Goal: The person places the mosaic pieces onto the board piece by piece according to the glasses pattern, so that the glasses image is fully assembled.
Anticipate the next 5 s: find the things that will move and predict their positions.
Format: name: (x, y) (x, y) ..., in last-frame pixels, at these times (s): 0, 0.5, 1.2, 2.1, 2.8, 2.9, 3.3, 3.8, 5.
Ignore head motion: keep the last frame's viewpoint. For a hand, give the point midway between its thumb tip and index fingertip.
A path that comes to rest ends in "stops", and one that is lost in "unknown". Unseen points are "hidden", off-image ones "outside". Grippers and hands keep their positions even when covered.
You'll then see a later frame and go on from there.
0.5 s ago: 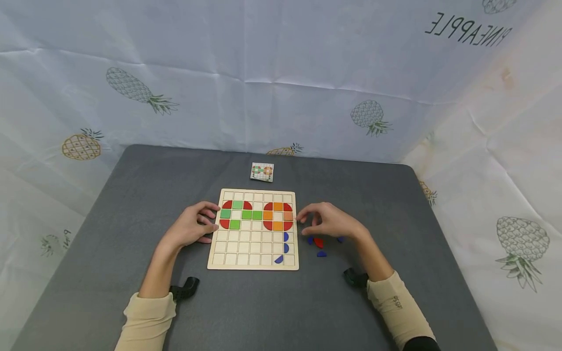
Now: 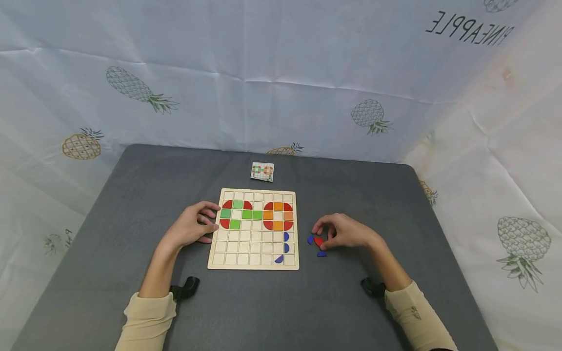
red quarter-circle tile: (319, 242) (320, 240) (319, 238) (302, 230) (259, 225) (253, 224) (247, 226) stops
right hand: (318, 244) (320, 243) (318, 243) (299, 235) (256, 229) (250, 229) (243, 231) (242, 227) (264, 226)

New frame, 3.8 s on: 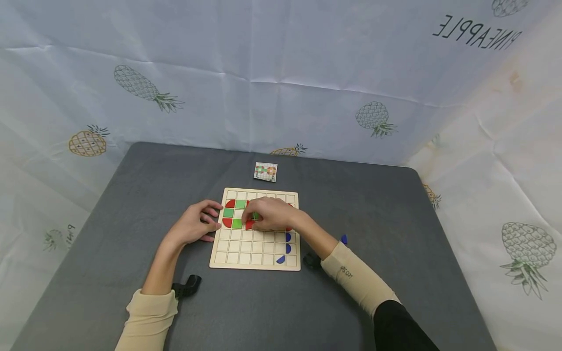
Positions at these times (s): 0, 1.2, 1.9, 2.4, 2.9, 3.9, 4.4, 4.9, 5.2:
blue semicircle tile: (344, 239) (344, 239) (344, 239) hidden hidden (345, 238) (338, 235) (313, 228) (291, 227)
right hand: (245, 227) (266, 226) (303, 227) (324, 230) (336, 240) (347, 243) (340, 240) (313, 233) (290, 231)

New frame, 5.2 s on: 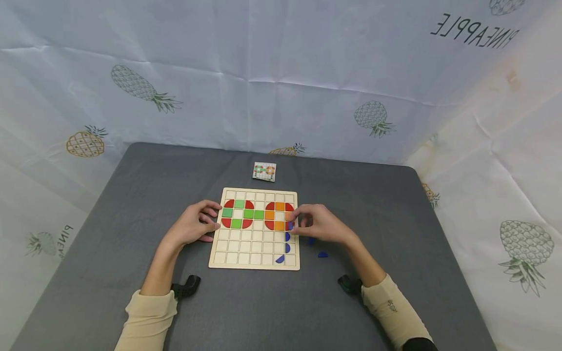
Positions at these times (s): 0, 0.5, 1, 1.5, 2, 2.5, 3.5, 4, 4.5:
blue semicircle tile: (290, 226) (251, 230) (227, 234) stops
right hand: (289, 231) (249, 234) (224, 240) (222, 241) (225, 241) (241, 241) (305, 239) (312, 244) (313, 244)

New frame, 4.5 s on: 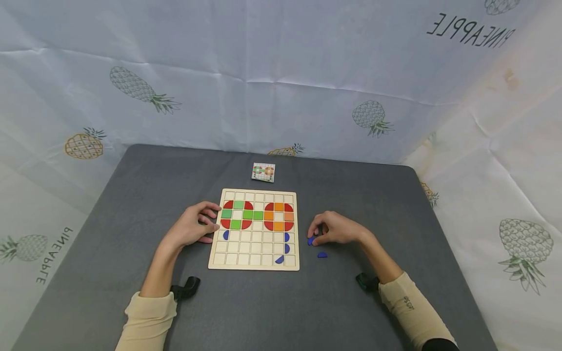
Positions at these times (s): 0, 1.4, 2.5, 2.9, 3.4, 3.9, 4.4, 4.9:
blue semicircle tile: (311, 240) (243, 238) (223, 248) stops
right hand: (312, 245) (240, 242) (221, 245) (229, 241) (224, 253) (218, 254) (224, 251) (252, 248)

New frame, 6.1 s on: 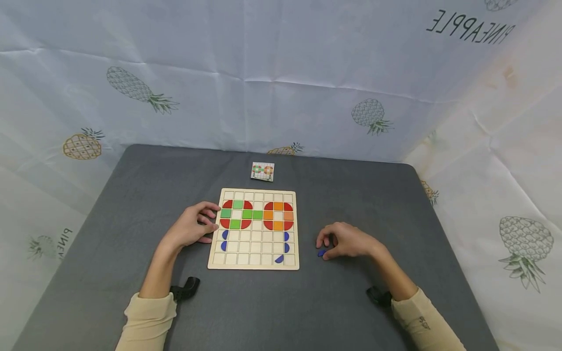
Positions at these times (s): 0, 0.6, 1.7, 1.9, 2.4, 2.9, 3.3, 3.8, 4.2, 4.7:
blue semicircle tile: (321, 253) (321, 252) (278, 237) (268, 236) (248, 242) (234, 254) (230, 258) stops
right hand: (323, 258) (322, 257) (277, 242) (267, 242) (246, 248) (232, 259) (228, 263) (226, 263) (224, 241) (224, 239)

